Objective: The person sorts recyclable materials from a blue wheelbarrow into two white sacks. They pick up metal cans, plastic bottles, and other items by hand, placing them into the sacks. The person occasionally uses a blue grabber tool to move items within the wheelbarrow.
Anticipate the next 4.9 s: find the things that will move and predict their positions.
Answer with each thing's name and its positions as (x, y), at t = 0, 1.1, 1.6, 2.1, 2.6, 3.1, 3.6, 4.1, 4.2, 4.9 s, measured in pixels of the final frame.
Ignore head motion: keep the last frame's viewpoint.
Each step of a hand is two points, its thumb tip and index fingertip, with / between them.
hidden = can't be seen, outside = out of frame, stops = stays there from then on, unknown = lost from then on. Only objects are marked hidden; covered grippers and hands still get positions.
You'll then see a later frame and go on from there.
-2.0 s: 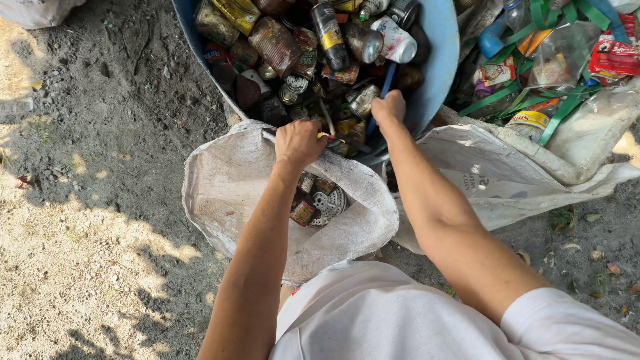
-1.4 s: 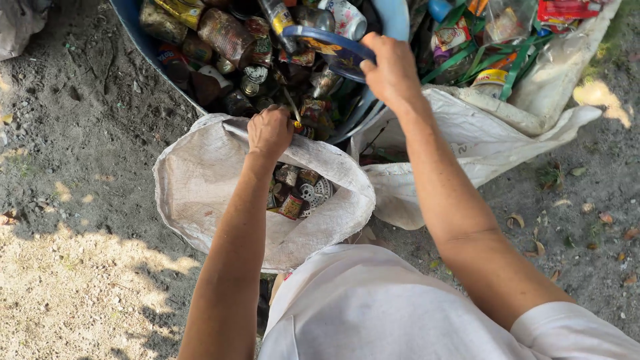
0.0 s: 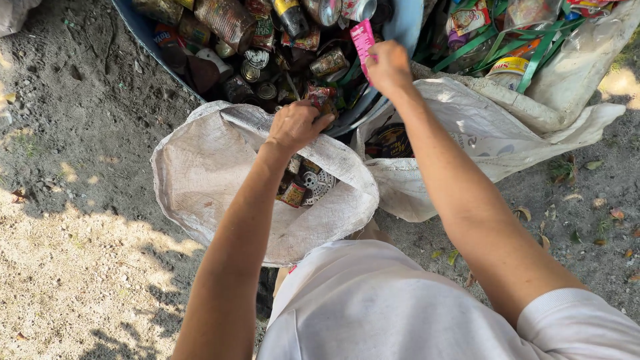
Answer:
small tarnished tin can: (329, 63) (325, 73) (339, 132) (291, 189) hidden hidden hidden hidden hidden hidden
white plastic cup: hidden hidden (331, 66) (332, 72) (330, 78) (325, 82) (319, 50) (423, 120) (420, 133) hidden
left hand: (332, 119)/(311, 126) (319, 117)/(306, 120) (317, 120)/(310, 126) (301, 122)/(298, 113) (297, 121)/(293, 119) (298, 121)/(291, 118) (292, 116)/(285, 117) (298, 115)/(285, 116) stops
right hand: (369, 59)/(371, 48) (330, 68)/(345, 58) (351, 117)/(339, 111) (340, 88)/(344, 80) (322, 93)/(347, 64) (316, 80)/(336, 70) (330, 65)/(329, 29) (424, 124)/(420, 77) (412, 119)/(412, 78) (365, 96)/(363, 91)

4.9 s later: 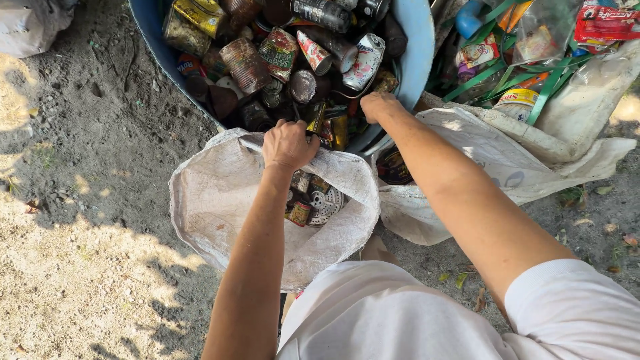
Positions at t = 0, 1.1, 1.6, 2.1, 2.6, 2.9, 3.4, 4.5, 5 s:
green plastic strap: (368, 84) (368, 84) (368, 84) (368, 84) (368, 84) (368, 84) (368, 84) (368, 84) (357, 58)
right hand: (376, 116)/(374, 112) (365, 104)/(371, 102) (356, 89)/(361, 94) (356, 85)/(362, 87) (357, 84)/(360, 88) (356, 81)/(359, 85) (360, 79)/(360, 81) (364, 138)/(362, 129) (360, 91)/(364, 104)

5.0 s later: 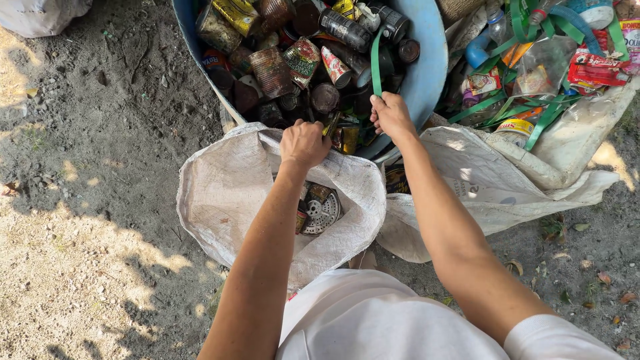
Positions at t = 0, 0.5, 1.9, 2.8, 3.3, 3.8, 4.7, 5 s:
green plastic strap: (376, 65) (430, 62) (431, 163) (448, 180) hidden hidden hidden hidden
pale yellow tin can: (348, 139) (348, 139) (348, 139) (348, 139) (352, 139) (354, 139) (466, 135) (468, 153)
left hand: (325, 137)/(315, 140) (328, 136)/(316, 133) (370, 248)/(380, 223) (426, 163)/(433, 144) (346, 135)/(346, 125) (356, 137)/(352, 125) (413, 145)/(403, 131) (408, 175)/(412, 154)
right hand: (372, 98)/(374, 110) (461, 111)/(475, 119) (437, 176)/(452, 177) (437, 155)/(435, 146) (408, 144)/(408, 133) (410, 147)/(410, 137) (477, 137)/(469, 100) (483, 151)/(468, 122)

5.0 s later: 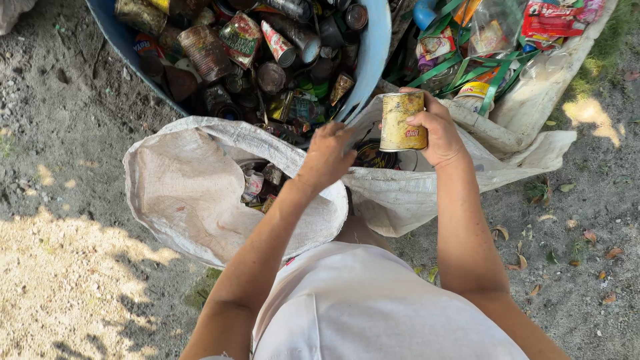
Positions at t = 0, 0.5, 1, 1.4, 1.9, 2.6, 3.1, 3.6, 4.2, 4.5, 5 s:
pale yellow tin can: (403, 122) (372, 156) hidden hidden hidden hidden hidden hidden hidden hidden hidden
crushed yellow can: (281, 105) (281, 105) (284, 112) (295, 108) (286, 156) (276, 208) stops
thin metal utensil with yellow handle: (262, 108) (262, 108) (262, 108) (262, 108) (262, 108) (262, 108) (262, 108) (265, 111) (291, 165) (257, 183) hidden
rusty brown can: (271, 77) (271, 77) (271, 77) (271, 77) (271, 77) (271, 77) (271, 77) (271, 77) (271, 77) (271, 77) (289, 79)
left hand: (351, 150)/(354, 128) (282, 144)/(285, 128) (245, 158)/(247, 138) (234, 158)/(241, 135) (257, 156)/(256, 143) (236, 153)/(256, 135) (279, 146)/(272, 140) (285, 152)/(276, 146) (269, 151)/(270, 145) (271, 153)/(272, 148) (274, 152)/(273, 147)
right hand: (413, 118)/(400, 90) (351, 130)/(352, 106) (282, 114)/(278, 103) (302, 108)/(300, 102) (312, 114)/(311, 111) (314, 90)/(316, 85) (363, 126)/(363, 114) (279, 135)/(269, 124) (301, 162)/(296, 154) (279, 110)/(274, 97) (293, 99)/(280, 76)

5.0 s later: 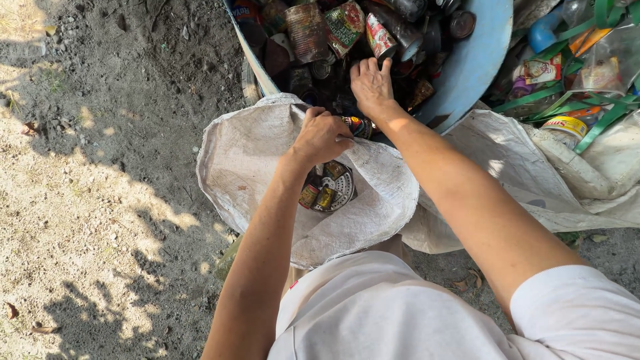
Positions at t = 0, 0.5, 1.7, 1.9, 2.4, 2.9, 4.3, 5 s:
rusty brown can: (368, 72) (368, 176) (338, 180) (338, 180) (338, 180) hidden hidden hidden
yellow-labelled dirty can: hidden hidden (376, 167) (344, 175) hidden hidden hidden hidden
pinched red and white can: (380, 37) (380, 37) (380, 37) (380, 37) (379, 74) (370, 172) (327, 174) hidden
black can with colorful label: (357, 126) (357, 126) (357, 126) (357, 126) (357, 126) (357, 126) (378, 160) hidden
right hand: (364, 93)/(358, 67) (380, 185)/(367, 151) (387, 162)/(375, 153) (363, 149)/(360, 140) (375, 94)/(371, 79) (388, 180)/(382, 175) (399, 138)/(396, 143) (344, 112)/(340, 88)

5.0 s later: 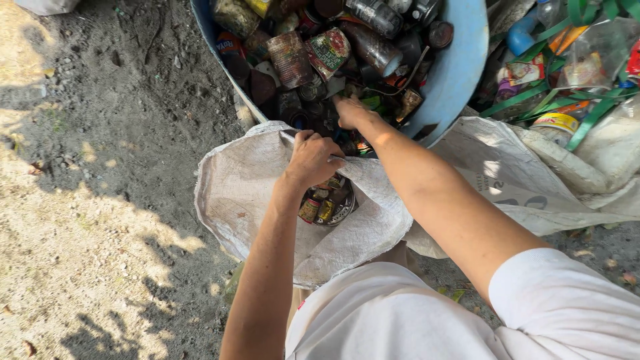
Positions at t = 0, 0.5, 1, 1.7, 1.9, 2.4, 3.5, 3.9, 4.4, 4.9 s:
clear plastic cup: hidden (363, 120) (406, 89) (468, 149) hidden hidden hidden hidden hidden hidden
small crushed rusty gold can: (408, 104) (408, 104) (408, 104) (408, 104) (408, 104) (405, 84) hidden hidden hidden hidden
left hand: (341, 164)/(341, 160) (340, 162)/(340, 158) (346, 140)/(350, 129) (384, 124)/(385, 121) (393, 109)/(401, 95) (398, 111)/(400, 98) (366, 163)/(350, 150) (374, 107)/(373, 99) (361, 119)/(362, 111) (372, 134)/(366, 125)
right hand: (342, 121)/(336, 98) (377, 127)/(366, 107) (415, 101)/(413, 84) (480, 146)/(481, 121) (465, 96)/(474, 72) (454, 91)/(456, 76) (434, 107)/(436, 99) (427, 109)/(433, 105) (424, 109)/(429, 106) (422, 107)/(428, 104)

